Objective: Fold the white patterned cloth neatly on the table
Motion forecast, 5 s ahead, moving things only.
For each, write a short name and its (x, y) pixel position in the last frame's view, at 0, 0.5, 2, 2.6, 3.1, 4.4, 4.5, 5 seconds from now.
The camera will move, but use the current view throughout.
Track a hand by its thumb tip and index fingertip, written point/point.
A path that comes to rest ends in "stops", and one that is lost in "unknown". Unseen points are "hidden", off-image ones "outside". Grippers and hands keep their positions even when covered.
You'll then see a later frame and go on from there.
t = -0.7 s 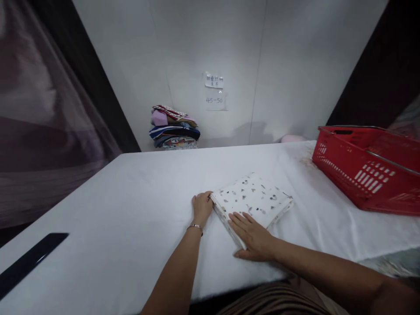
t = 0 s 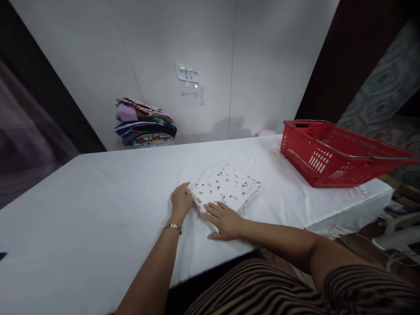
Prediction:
left hand: (189, 192)/(191, 183) (213, 200)/(214, 193) (232, 220)/(232, 209) (195, 208)/(197, 204) (193, 206)/(197, 206) (191, 199)/(189, 188) (190, 197)/(191, 189) (186, 196)/(191, 192)
right hand: (208, 240)/(202, 214) (242, 206)/(236, 194) (244, 184)/(243, 179) (230, 190)/(226, 181) (235, 181)/(235, 175) (230, 177)/(229, 170) stops

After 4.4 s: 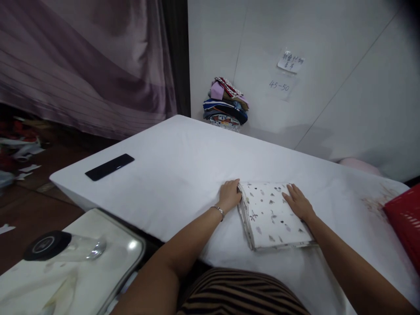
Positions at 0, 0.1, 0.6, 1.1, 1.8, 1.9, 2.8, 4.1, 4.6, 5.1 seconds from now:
white patterned cloth: (273, 214) (273, 213) (270, 213) (270, 215) (273, 210) (272, 207) (262, 208) (252, 210) (253, 211) (256, 213)
left hand: (238, 192)/(241, 181) (239, 190)/(242, 183) (235, 187)/(240, 185) (236, 188)/(240, 181) (235, 186)/(239, 180) (236, 181)/(238, 175) (240, 178)/(237, 172) (214, 192)/(223, 187) (232, 205)/(219, 196) (236, 208)/(228, 203)
right hand: (285, 195)/(287, 187) (285, 195)/(287, 187) (284, 194)/(287, 186) (278, 191)/(281, 182) (233, 222)/(234, 199) (234, 220)/(234, 198) (302, 219)/(305, 213) (275, 208)/(276, 212) (271, 199)/(268, 202) (273, 202)/(270, 202)

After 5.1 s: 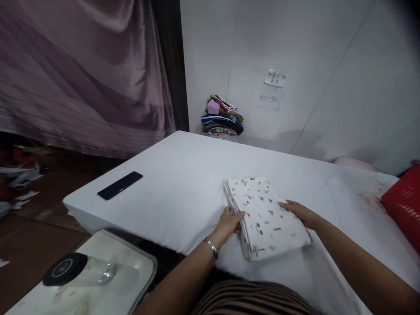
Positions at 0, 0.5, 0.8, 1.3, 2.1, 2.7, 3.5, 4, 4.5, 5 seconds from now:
left hand: (245, 212)/(237, 209) (244, 206)/(245, 215) (248, 212)/(248, 214) (250, 215)/(252, 215) (245, 200)/(244, 200) (245, 205)/(242, 204) (235, 187)/(236, 190) (233, 185)/(235, 189) (232, 185)/(235, 188) (232, 186)/(231, 190)
right hand: (279, 204)/(276, 205) (281, 204)/(277, 201) (284, 204)/(281, 201) (286, 207)/(283, 205) (284, 204)/(286, 198) (284, 204)/(287, 196) (236, 187)/(239, 189) (238, 186)/(237, 188) (235, 189)/(234, 190) (236, 189)/(237, 188)

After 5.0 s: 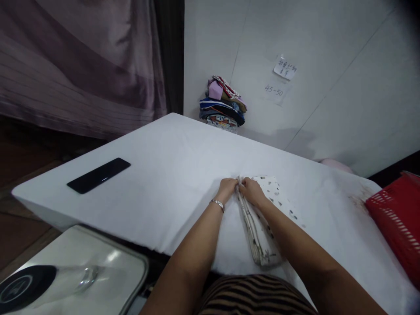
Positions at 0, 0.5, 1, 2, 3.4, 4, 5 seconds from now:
left hand: (237, 183)/(236, 187) (235, 182)/(236, 187) (237, 181)/(237, 184) (239, 179)/(235, 178) stops
right hand: (241, 187)/(241, 185) (244, 185)/(243, 184) (243, 185)/(242, 185) (250, 202)/(244, 196) (254, 222)/(250, 220) (255, 226)/(252, 220) (251, 237)/(245, 231)

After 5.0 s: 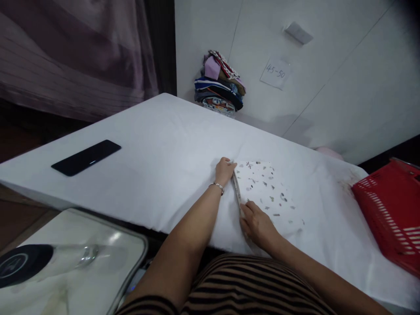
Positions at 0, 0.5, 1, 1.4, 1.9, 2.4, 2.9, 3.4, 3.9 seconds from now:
white patterned cloth: (264, 197) (264, 198) (264, 194) (268, 197) (259, 201) (258, 202) (260, 198) (263, 199) (266, 197)
left hand: (236, 164)/(231, 161) (235, 164)/(230, 162) (237, 163)/(235, 165) (247, 177)/(245, 168) (247, 178)/(243, 168) unknown
right hand: (245, 217)/(240, 212) (246, 233)/(238, 224) (242, 235)/(235, 223) (244, 243)/(235, 224) (259, 171)/(261, 161) (257, 171)/(259, 162) (275, 187)/(278, 177) (286, 195)/(284, 189) (278, 185)/(278, 178)

